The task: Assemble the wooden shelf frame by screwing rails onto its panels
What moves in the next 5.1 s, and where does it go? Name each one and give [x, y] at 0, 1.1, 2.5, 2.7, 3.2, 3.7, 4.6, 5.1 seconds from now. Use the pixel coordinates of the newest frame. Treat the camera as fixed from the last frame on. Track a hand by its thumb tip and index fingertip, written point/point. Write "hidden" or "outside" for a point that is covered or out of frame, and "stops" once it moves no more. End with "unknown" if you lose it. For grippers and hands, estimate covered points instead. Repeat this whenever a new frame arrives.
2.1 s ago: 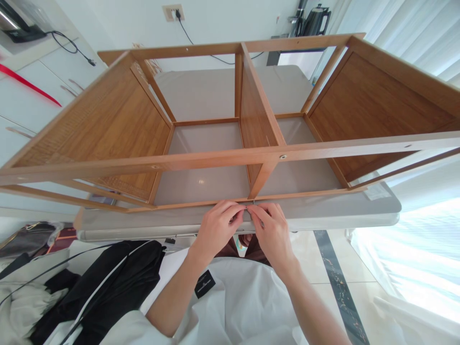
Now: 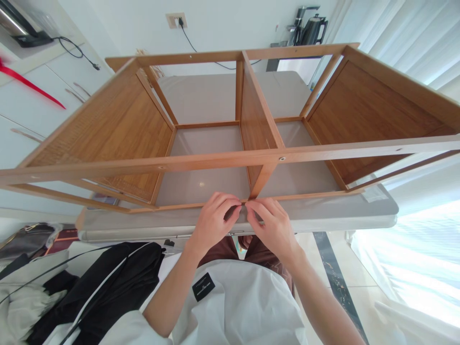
small metal hex key: [245, 203] [250, 203] [251, 203] [252, 203] [283, 210] [351, 215] hidden hidden
left hand: [238, 208]/[242, 206] [246, 203]/[248, 193] [248, 202]/[250, 187] [248, 202]/[250, 187] [254, 201]/[248, 188] [254, 200]/[243, 193] stops
right hand: [254, 210]/[245, 207] [258, 209]/[250, 206] [257, 208]/[251, 206] [259, 207]/[254, 206] [286, 210]/[282, 208] [362, 213]/[350, 210] [359, 146]/[360, 144] unknown

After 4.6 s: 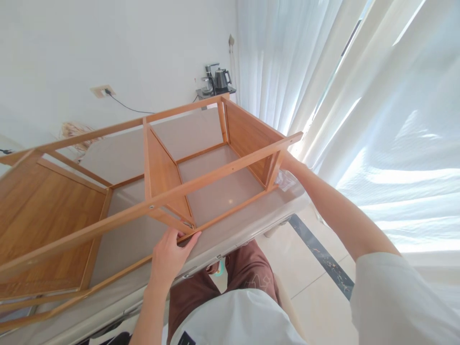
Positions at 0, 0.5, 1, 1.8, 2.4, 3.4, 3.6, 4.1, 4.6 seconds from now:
small metal hex key: hidden hidden hidden hidden [155, 272] [139, 269] [149, 278] [145, 289] [141, 300]
metal screw: hidden hidden hidden [245, 218] hidden [131, 292] [138, 287] [138, 290] [135, 296]
left hand: [196, 233]/[185, 230] [196, 234]/[186, 229] [219, 244]/[217, 243] [239, 229]/[243, 220] [142, 279]/[145, 275] [124, 297]/[132, 287] [130, 294]/[135, 285] [129, 298]/[135, 289] [128, 301]/[132, 295]

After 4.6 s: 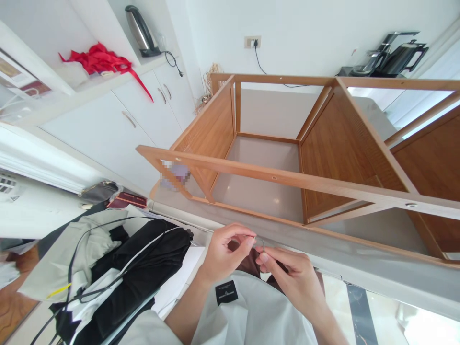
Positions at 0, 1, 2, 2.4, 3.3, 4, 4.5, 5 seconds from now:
small metal hex key: [260, 249] [312, 260] [332, 273] [395, 286] outside outside outside hidden
metal screw: [257, 241] [309, 254] [329, 269] [397, 278] outside outside outside outside
left hand: [252, 240]/[255, 238] [307, 252]/[301, 248] [330, 274]/[329, 276] [418, 317]/[418, 324] [244, 210]/[233, 198] [252, 214]/[248, 209] [282, 231]/[294, 229] unknown
right hand: [263, 257]/[257, 262] [316, 271]/[309, 283] [336, 285]/[325, 261] [407, 325]/[432, 314] outside outside outside unknown

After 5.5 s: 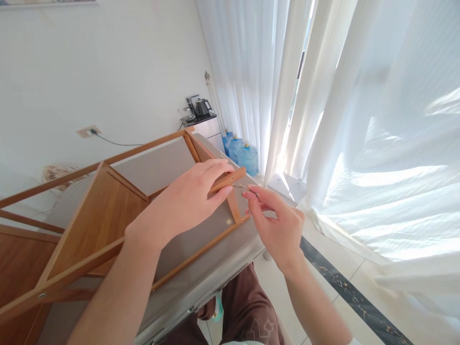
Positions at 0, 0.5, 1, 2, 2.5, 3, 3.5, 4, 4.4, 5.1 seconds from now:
small metal hex key: [248, 191] [248, 189] [246, 188] [244, 187] [240, 185] [234, 185] [238, 183] [237, 183] [232, 184] [242, 167]
metal screw: [238, 187] [240, 184] [238, 182] [237, 181] [235, 180] [234, 180] [234, 180] [233, 179] stops
left hand: [229, 188]/[235, 168] [228, 187]/[236, 168] [226, 189]/[231, 170] [227, 187]/[232, 170] [222, 183]/[233, 174] [218, 185]/[227, 183] [214, 185]/[225, 184] [215, 185]/[227, 186] [212, 185]/[228, 183] [205, 180]/[226, 184]
right hand: [253, 196]/[249, 191] [249, 192]/[246, 188] [248, 190]/[243, 187] [247, 188]/[242, 189] [237, 186]/[242, 184] [240, 195]/[235, 181] [240, 191]/[241, 187] [238, 191]/[241, 187] [234, 190]/[236, 187] [232, 180]/[238, 181]

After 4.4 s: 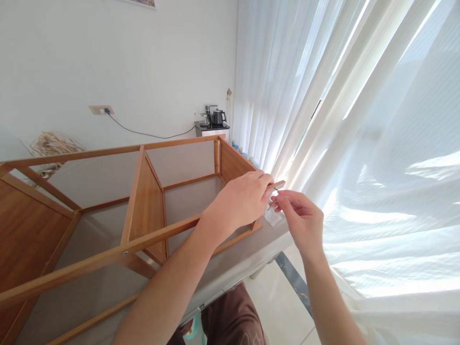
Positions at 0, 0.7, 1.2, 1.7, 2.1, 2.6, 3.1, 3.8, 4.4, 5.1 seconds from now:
small metal hex key: [277, 193] [289, 180] [291, 180] [288, 185] [282, 194] [279, 193] [278, 192] [274, 192] [273, 192] [281, 189]
right hand: [279, 197]/[278, 195] [281, 189]/[279, 191] [284, 189]/[297, 172] [288, 186]/[295, 180] [286, 193]/[285, 199] [281, 199]/[273, 211] [278, 198]/[282, 197] [276, 199]/[276, 194] [276, 195]/[276, 192] [286, 190]/[285, 187]

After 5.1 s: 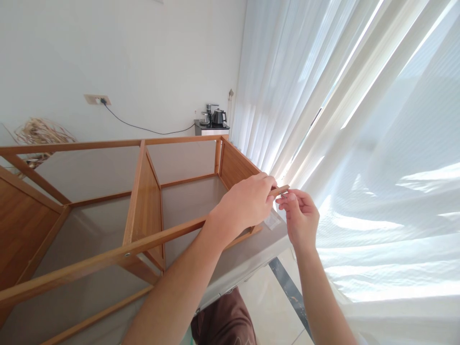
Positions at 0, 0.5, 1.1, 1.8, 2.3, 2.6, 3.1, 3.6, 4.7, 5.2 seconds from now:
small metal hex key: [285, 194] [282, 198] [280, 197] [297, 187] [286, 197] [284, 199] [282, 197] [282, 195] [288, 188] [285, 197]
left hand: [272, 195]/[278, 196] [272, 194]/[280, 194] [276, 188]/[277, 202] [280, 187]/[282, 197] [275, 194]/[282, 191] [274, 194]/[282, 192] [278, 184]/[273, 204] [279, 181]/[273, 202] [276, 183]/[272, 203] [273, 194]/[278, 196]
right hand: [289, 195]/[288, 192] [281, 205]/[273, 208] [284, 199]/[282, 197] [293, 190]/[285, 194] [294, 196]/[292, 196] [289, 202]/[279, 204] [284, 202]/[286, 199] [283, 201]/[282, 197] [284, 194]/[281, 196] [291, 194]/[292, 194]

